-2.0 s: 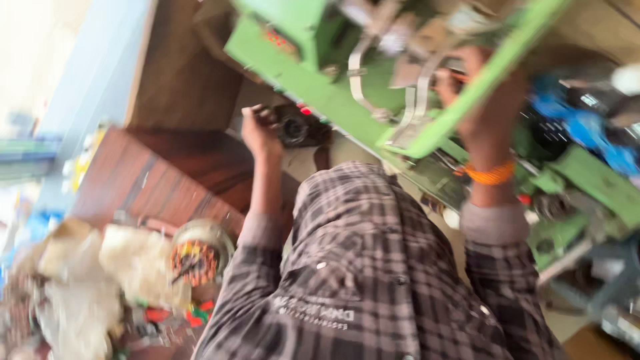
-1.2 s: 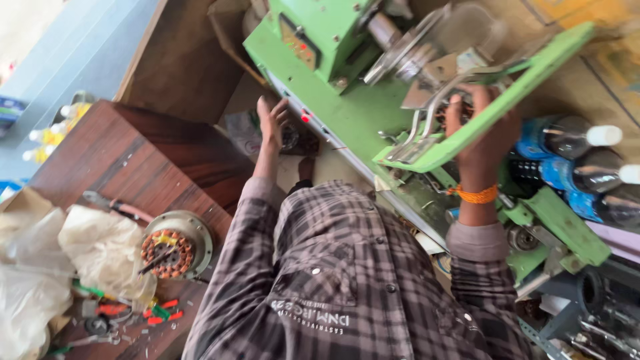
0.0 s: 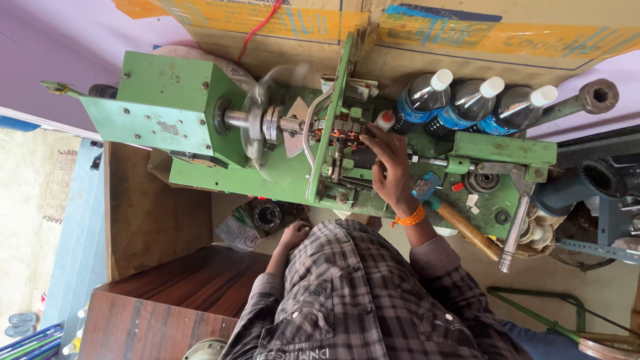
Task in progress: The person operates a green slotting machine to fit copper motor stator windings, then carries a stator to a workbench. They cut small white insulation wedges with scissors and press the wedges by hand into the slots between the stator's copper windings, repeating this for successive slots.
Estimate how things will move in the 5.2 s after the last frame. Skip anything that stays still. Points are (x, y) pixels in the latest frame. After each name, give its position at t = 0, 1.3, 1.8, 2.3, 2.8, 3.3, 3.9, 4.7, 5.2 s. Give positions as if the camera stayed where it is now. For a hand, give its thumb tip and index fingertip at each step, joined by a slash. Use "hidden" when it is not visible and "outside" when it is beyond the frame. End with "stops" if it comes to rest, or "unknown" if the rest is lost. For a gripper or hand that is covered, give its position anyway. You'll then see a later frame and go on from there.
left hand: (322, 217)/(321, 212) (324, 205)/(323, 216) (339, 220)/(336, 215) (334, 229)/(332, 225) (337, 223)/(332, 219) (318, 221)/(318, 218) (301, 223)/(300, 219) (311, 243)/(308, 235) (313, 243)/(308, 236)
right hand: (380, 159)/(361, 132) (380, 143)/(350, 114) (371, 158)/(346, 118) (363, 170)/(348, 119) (370, 172)/(352, 122) (385, 164)/(378, 127) (392, 124)/(375, 108) (351, 93)/(341, 86) (344, 83)/(335, 86)

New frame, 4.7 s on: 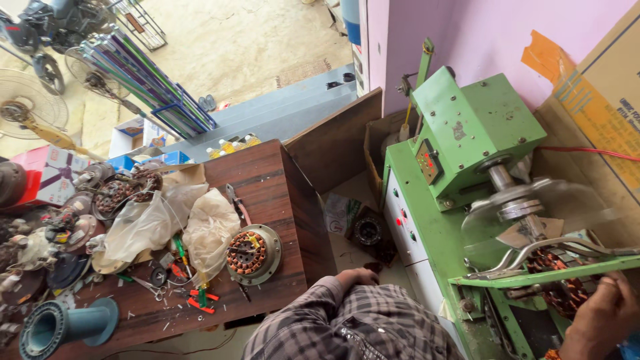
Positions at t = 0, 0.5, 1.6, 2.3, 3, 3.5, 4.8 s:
copper-wound stator with shaft: (560, 280) (560, 280) (561, 276) (571, 274) (568, 283) (576, 289) (561, 288)
left hand: (392, 294)/(393, 286) (392, 296)/(391, 287) (408, 300)/(411, 291) (412, 292)/(414, 285) (414, 293)/(417, 286) (415, 297)/(420, 291) (416, 285)/(420, 284)
right hand: (610, 277)/(605, 262) (615, 264)/(595, 254) (617, 269)/(596, 261) (625, 266)/(605, 256) (621, 269)/(605, 259) (625, 271)/(604, 262) outside

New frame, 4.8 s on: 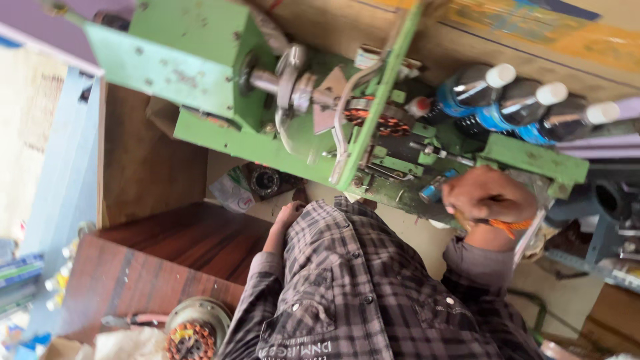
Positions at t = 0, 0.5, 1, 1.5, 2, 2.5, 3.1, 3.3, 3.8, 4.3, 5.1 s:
copper-wound stator with shaft: (378, 116) (378, 116) (378, 116) (378, 116) (378, 116) (378, 116) (378, 116) (378, 116) (378, 116) (378, 116) (391, 109)
metal lever handle of the green machine: (530, 230) (530, 230) (530, 230) (530, 230) (530, 230) (530, 230) (530, 230) (530, 230) (555, 244) (578, 246) outside
left hand: (317, 198)/(319, 193) (297, 196)/(297, 189) (296, 169)/(300, 163) (337, 141)/(330, 137) (336, 180)/(346, 158) (340, 146)/(340, 145) (309, 178)/(318, 173) (297, 178)/(304, 174) (299, 174)/(308, 164) (312, 175)/(322, 167) (271, 158)/(272, 129)
right hand: (479, 212)/(483, 216) (507, 136)/(485, 159) (442, 154)/(433, 158) (389, 155)/(384, 147) (368, 158)/(365, 140) (363, 135)/(377, 116) (399, 172)/(411, 175) (509, 218)/(520, 227) (619, 269)/(602, 269) unknown

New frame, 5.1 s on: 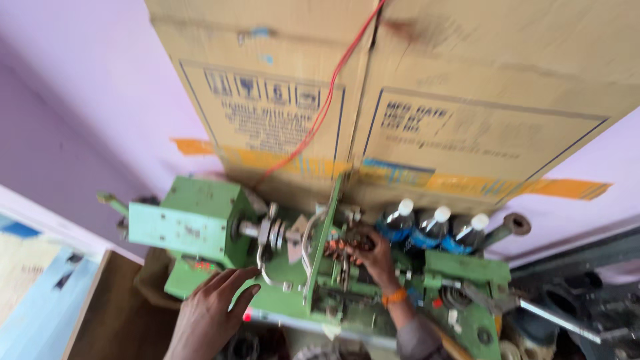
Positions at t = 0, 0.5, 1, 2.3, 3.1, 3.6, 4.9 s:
copper-wound stator with shaft: (349, 246) (423, 256) (445, 280) outside hidden hidden hidden
right hand: (344, 244)/(349, 223) (450, 252)/(434, 229) (464, 240)/(449, 226) unknown

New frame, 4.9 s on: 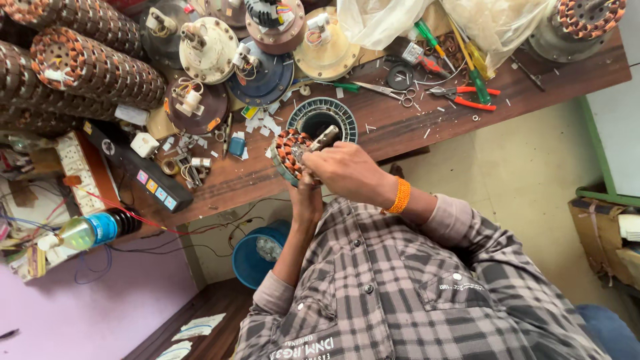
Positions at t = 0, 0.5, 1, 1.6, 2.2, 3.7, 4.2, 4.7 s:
copper-wound stator with shaft: (294, 156) (312, 125) (315, 136) (321, 129) (320, 126) (324, 115) stops
left hand: (308, 169)/(298, 145) (349, 165)/(291, 132) (320, 142)/(303, 118) (326, 135)/(311, 106) (325, 134)/(316, 110) (348, 130)/(294, 118) (280, 117)/(276, 112) (259, 92)/(244, 88)
right hand: (316, 174)/(316, 168) (315, 147)/(318, 116) (332, 139)/(314, 117) (339, 144)/(329, 111) (345, 132)/(327, 120) outside unknown

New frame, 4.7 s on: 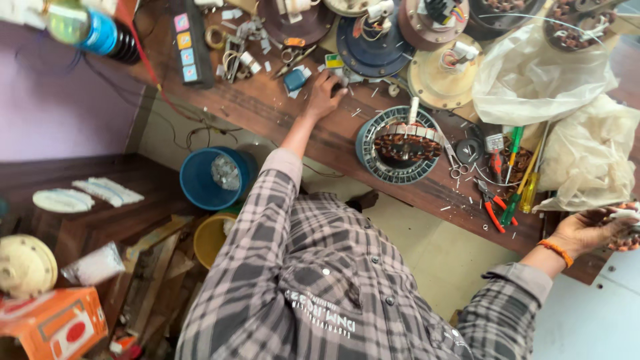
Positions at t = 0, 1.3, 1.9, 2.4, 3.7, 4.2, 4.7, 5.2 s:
steel scissors: (451, 155) (451, 155) (451, 155) (451, 155) (404, 221) (384, 214) (386, 216) (457, 222)
small bunch of white insulation papers: (622, 213) (326, 137) (343, 139) stops
single white insulation paper piece: hidden hidden (337, 185) (353, 201) (397, 188) (391, 186) (391, 187) (388, 215)
left hand: (368, 73)/(360, 56) (288, 118)/(304, 130) (355, 174)/(357, 167) (376, 201)/(378, 197) (397, 182)/(399, 178) (393, 179)/(394, 177) (395, 178)/(395, 177) (381, 214)/(408, 173)
right hand: outside (304, 104)/(311, 103) (325, 176)/(324, 170) (386, 194)/(394, 184) (384, 247)/(385, 225) (370, 261)/(366, 237) (375, 261)/(371, 252) (404, 231)/(417, 211)

